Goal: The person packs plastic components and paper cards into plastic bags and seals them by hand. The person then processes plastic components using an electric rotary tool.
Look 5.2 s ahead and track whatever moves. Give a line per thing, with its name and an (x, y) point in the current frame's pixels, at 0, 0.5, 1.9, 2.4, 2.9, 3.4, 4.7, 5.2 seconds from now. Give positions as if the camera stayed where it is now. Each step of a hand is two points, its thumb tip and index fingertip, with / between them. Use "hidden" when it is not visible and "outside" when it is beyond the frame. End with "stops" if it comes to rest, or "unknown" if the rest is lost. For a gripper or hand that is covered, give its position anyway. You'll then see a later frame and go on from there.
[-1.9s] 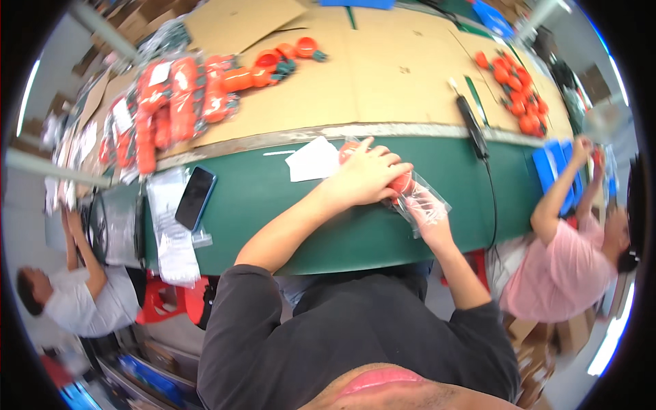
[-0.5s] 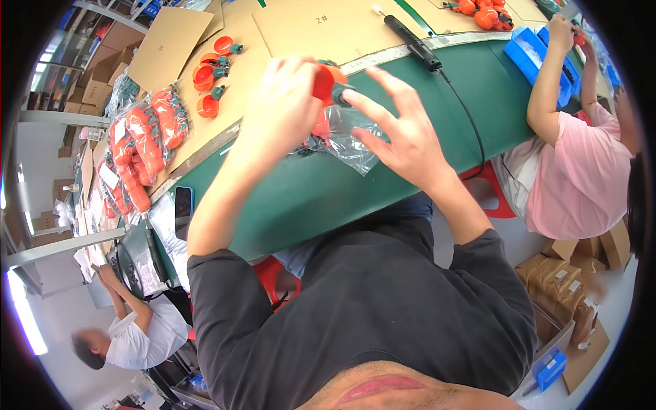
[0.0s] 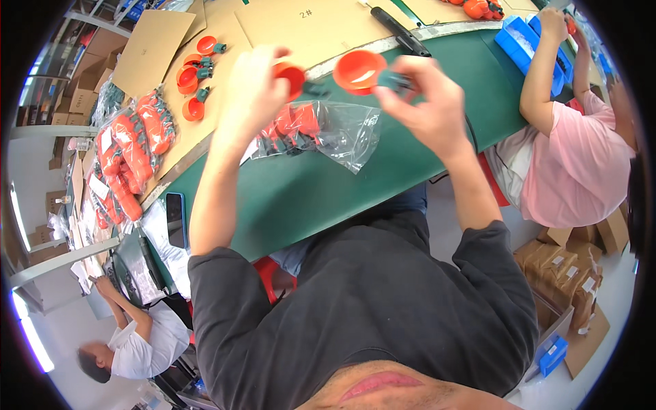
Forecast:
clear zip bag of orange cups: (316, 131) (313, 129) (288, 134) (309, 125) stops
orange cup with dark green valve: (367, 74) (345, 127) hidden (329, 116) hidden hidden hidden hidden
orange cup with dark green valve: (294, 83) (249, 103) (318, 145) (400, 134) (350, 120) stops
orange cup with dark green valve: (196, 108) (196, 108) (196, 108) (196, 108) (196, 108) (196, 108) (189, 88) (195, 92)
left hand: (271, 77)/(282, 53) (242, 91)/(253, 90) (330, 140)/(335, 127) (262, 136)/(253, 88) (264, 139)/(270, 104) (247, 112)/(234, 86) (215, 100)/(199, 84) (205, 106)/(197, 97)
right hand: (386, 90)/(397, 72) (367, 147)/(368, 135) (367, 172)/(362, 147) (422, 148)/(419, 137) (367, 137)/(368, 129) (389, 134)/(390, 130) (402, 128)/(400, 127) (402, 126)/(401, 120)

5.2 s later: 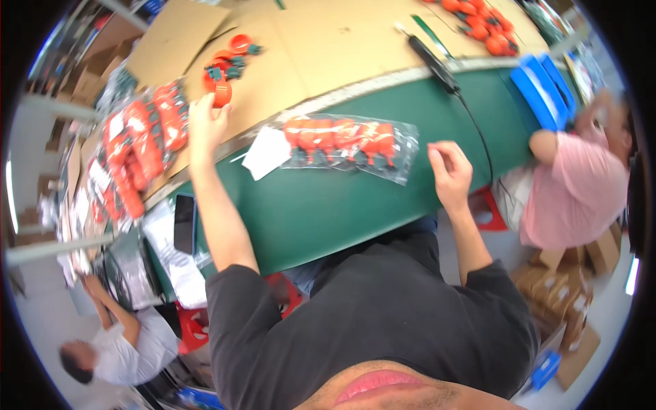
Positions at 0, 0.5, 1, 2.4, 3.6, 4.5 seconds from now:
clear zip bag of orange cups: (346, 143) (346, 143) (356, 142) (316, 152) (298, 109) (296, 118)
orange cup with dark green valve: (220, 92) (397, 207) (395, 139) (329, 123) (272, 89) (290, 104)
left hand: (232, 108)/(224, 97) (364, 211)/(387, 192) (320, 158)/(326, 114) (299, 94)/(303, 94) (252, 66)/(262, 65) (277, 75)/(296, 77)
right hand: (431, 151)/(430, 145) (418, 220)/(413, 203) (403, 166)/(404, 145) (369, 109)/(354, 95) (337, 66)/(344, 67) (334, 119)/(332, 101)

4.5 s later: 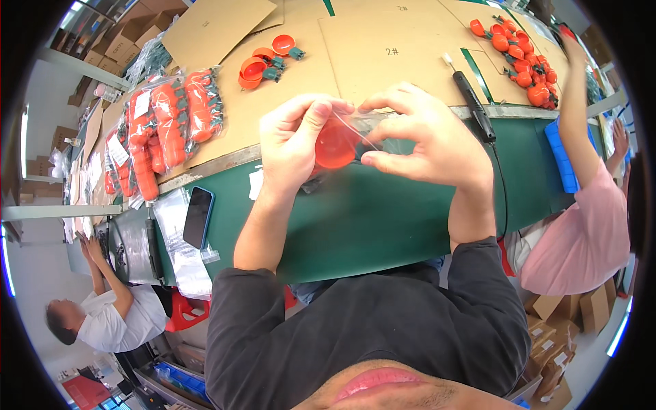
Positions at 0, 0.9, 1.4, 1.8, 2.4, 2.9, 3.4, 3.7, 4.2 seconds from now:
clear zip bag of orange cups: (336, 152) (332, 155) (348, 152) (344, 163) (277, 167) (166, 208) (190, 195) (224, 160) (232, 172)
orange cup with dark green valve: (336, 143) (350, 144) (353, 144) (345, 154) (272, 147) (146, 204) (179, 193) (223, 158) (236, 157)
white paper card: (287, 176) (287, 176) (287, 176) (287, 176) (287, 176) (297, 150) (312, 115) (263, 139) (209, 130)
left hand: (325, 101)/(344, 106) (334, 116)/(330, 111) (327, 120)/(327, 115) (313, 117)/(316, 114) (227, 100)/(239, 92) (109, 177)/(115, 163) (137, 157)/(145, 141) (176, 127)/(188, 109) (200, 118)/(206, 107)
right hand: (373, 159)/(376, 140) (372, 134)/(380, 126) (364, 131)/(367, 122) (353, 134)/(356, 123) (304, 149)/(295, 124) (288, 180)/(280, 150) (329, 105)/(331, 99) (311, 86)/(317, 51) (264, 117)/(254, 103)

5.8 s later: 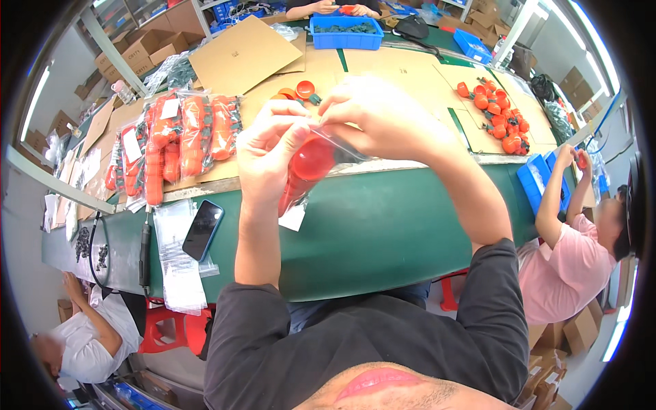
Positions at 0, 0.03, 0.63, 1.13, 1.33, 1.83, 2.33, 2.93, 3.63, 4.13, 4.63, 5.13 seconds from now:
clear zip bag of orange cups: (313, 166) (312, 166) (333, 163) (361, 162) (367, 160) (369, 173) (371, 172) (371, 175) (365, 171) (369, 174) stops
orange cup with dark green valve: (314, 158) (314, 158) (337, 153) (364, 154) (370, 153) (369, 162) (369, 164) (371, 166) (368, 160) (370, 166) stops
left hand: (303, 127)/(311, 121) (303, 127)/(313, 123) (330, 124)/(334, 123) (353, 143)/(353, 133) (356, 142)/(354, 131) (351, 145)/(349, 139) (347, 148)/(345, 140) (350, 149)/(346, 141) (342, 151)/(343, 142) (347, 153)/(350, 145) (343, 151)/(344, 142) (351, 151)/(350, 145)
right hand: (329, 130)/(328, 124) (330, 130)/(329, 124) (355, 146)/(351, 134) (376, 137)/(378, 134) (380, 135)/(383, 133) (375, 144)/(378, 138) (375, 149)/(379, 141) stops

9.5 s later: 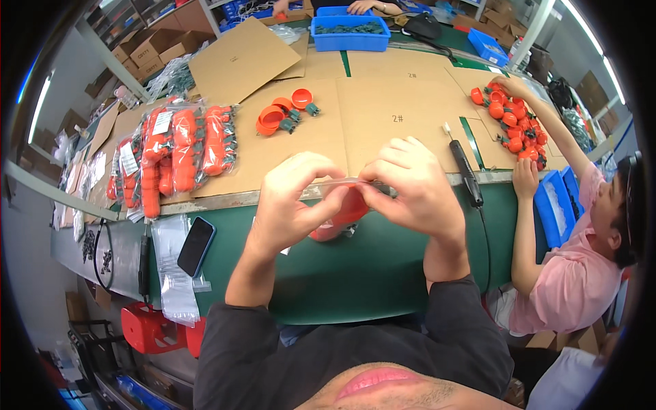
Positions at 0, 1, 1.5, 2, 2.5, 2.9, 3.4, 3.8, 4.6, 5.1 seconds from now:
clear zip bag of orange cups: (341, 210) (336, 206) (344, 220) (342, 216) (348, 215) (344, 215) (323, 220) (328, 230) (323, 225) (316, 222)
orange cup with dark green valve: (348, 203) (340, 200) (336, 210) (334, 206) (341, 207) (345, 203) (330, 206) (349, 212) (316, 207) (303, 209)
left hand: (339, 185)/(336, 179) (338, 186)/(338, 175) (322, 185)/(323, 176) (323, 182)/(321, 174) (328, 183)/(330, 174) (334, 177)/(333, 170) (330, 184)/(330, 173) (346, 187)/(339, 173) (321, 185)/(322, 177) (302, 179)/(304, 173)
right hand: (366, 187)/(372, 181) (360, 188)/(368, 181) (346, 193)/(358, 184) (350, 190)/(360, 187) (354, 190)/(365, 186) (363, 187)/(367, 175) (357, 191)/(365, 183) (372, 179)/(370, 175) (355, 194)/(359, 173) (365, 182)/(374, 166)

